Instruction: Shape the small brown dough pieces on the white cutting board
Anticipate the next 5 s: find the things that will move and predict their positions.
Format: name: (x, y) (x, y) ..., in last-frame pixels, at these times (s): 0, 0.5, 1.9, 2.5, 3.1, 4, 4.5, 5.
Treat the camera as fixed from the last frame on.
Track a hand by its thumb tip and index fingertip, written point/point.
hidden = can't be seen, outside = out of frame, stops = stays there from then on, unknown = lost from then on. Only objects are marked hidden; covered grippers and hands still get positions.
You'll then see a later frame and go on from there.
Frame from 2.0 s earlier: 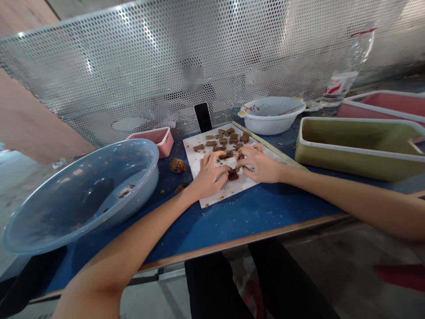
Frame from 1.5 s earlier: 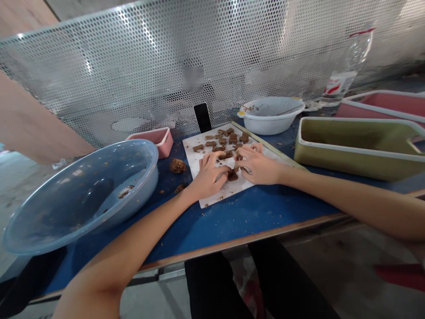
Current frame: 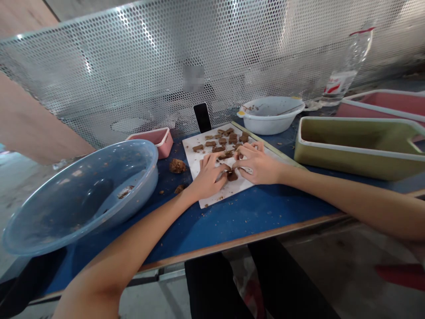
small brown dough piece: (238, 165) (238, 164) (235, 164) (237, 158) (237, 159) (239, 137) (191, 138) (171, 138)
left hand: (224, 174)/(229, 172) (222, 171)/(227, 168) (221, 170)/(226, 166) (221, 170)/(226, 167) (220, 171)/(225, 167) (225, 185)/(230, 182) (215, 178)/(215, 184) (221, 186)/(222, 189)
right hand: (238, 168)/(235, 171) (241, 166)/(237, 170) (231, 178)/(235, 171) (236, 173)/(234, 172) (238, 174)/(238, 174) (233, 141)/(227, 139) (187, 143)/(177, 125) (167, 140)/(162, 118)

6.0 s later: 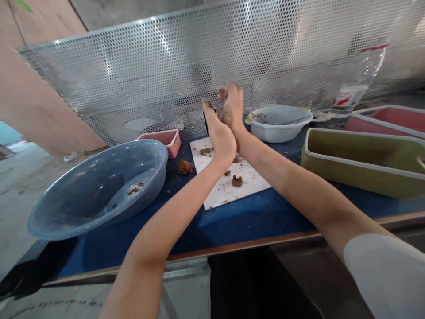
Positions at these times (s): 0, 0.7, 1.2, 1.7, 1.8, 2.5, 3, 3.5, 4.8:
small brown dough piece: hidden hidden hidden (179, 126) (176, 163) (215, 147) (222, 160) (223, 166) (225, 161)
left hand: (203, 106)/(210, 89) (248, 114)/(233, 107) (193, 76)/(221, 77) (79, 20)/(126, 33) (87, 26)/(129, 35) (172, 77)/(185, 89) (228, 167)/(224, 153) (220, 172)/(223, 163) (226, 163)/(220, 153)
right hand: (228, 83)/(224, 84) (252, 65)/(251, 57) (202, 75)/(191, 68) (172, 134)/(171, 132) (175, 171)/(175, 171) (208, 145)/(213, 154) (226, 157)/(226, 157) (230, 164)/(234, 166) (227, 167)/(224, 164)

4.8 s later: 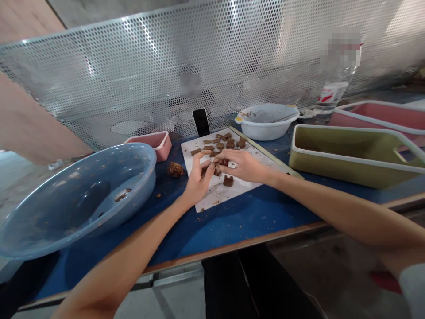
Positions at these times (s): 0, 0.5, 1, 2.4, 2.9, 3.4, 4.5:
small brown dough piece: (215, 162) (210, 169) (207, 176) (208, 177) (209, 177) (198, 170) (198, 169)
small brown dough roll: hidden (226, 147) (229, 157) hidden hidden (249, 152) (219, 155)
left hand: (216, 164)/(211, 154) (211, 167)/(209, 155) (215, 172)/(212, 160) (214, 173)/(213, 162) (215, 174)/(215, 163) (204, 166)/(203, 159) (204, 165)/(202, 160)
right hand: (217, 168)/(215, 165) (223, 150)/(221, 150) (223, 159)/(228, 162) (305, 149)/(308, 162) (282, 137)/(283, 141) (245, 154)/(245, 155) (220, 166)/(220, 167)

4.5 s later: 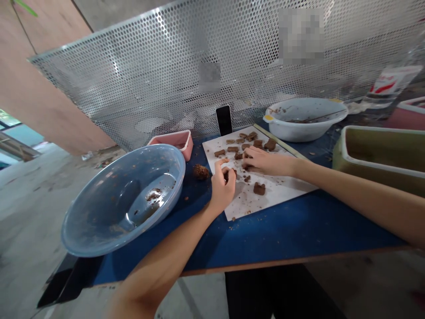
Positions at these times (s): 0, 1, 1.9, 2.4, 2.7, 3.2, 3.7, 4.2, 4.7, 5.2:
small brown dough roll: (246, 157) (267, 163) (270, 164) (268, 161) (267, 163) (266, 163) (266, 167) (267, 167) (267, 168) (269, 163)
right hand: (248, 169)/(246, 169) (265, 163)/(263, 166) (272, 162)/(264, 167) (268, 161)/(254, 158) (265, 163)/(257, 161) (264, 163)/(253, 154) (264, 164)/(258, 167) (264, 167)/(260, 169) (262, 169)/(258, 170) (263, 164)/(256, 162)

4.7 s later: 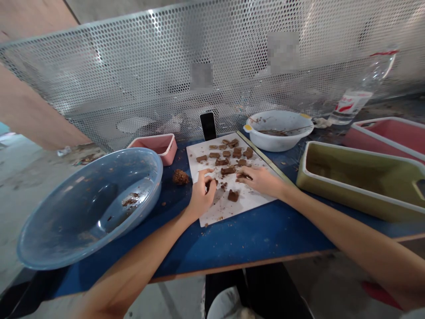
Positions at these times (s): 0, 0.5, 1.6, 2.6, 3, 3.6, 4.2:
small brown dough piece: (209, 184) (209, 184) (209, 184) (209, 185) (210, 184) (211, 184) (223, 202)
small brown dough roll: (244, 176) (245, 172) (250, 167) (253, 175) hidden hidden (251, 176)
left hand: (214, 180)/(213, 173) (214, 180)/(214, 173) (214, 180)/(214, 174) (214, 180)/(214, 174) (214, 180)/(214, 174) (215, 181)/(216, 175) (222, 185)/(223, 185)
right hand: (239, 178)/(236, 178) (239, 173)/(234, 170) (243, 167)/(244, 171) (249, 178)/(242, 172) (249, 170)/(245, 167) (246, 172)/(240, 170) (242, 178)/(234, 171)

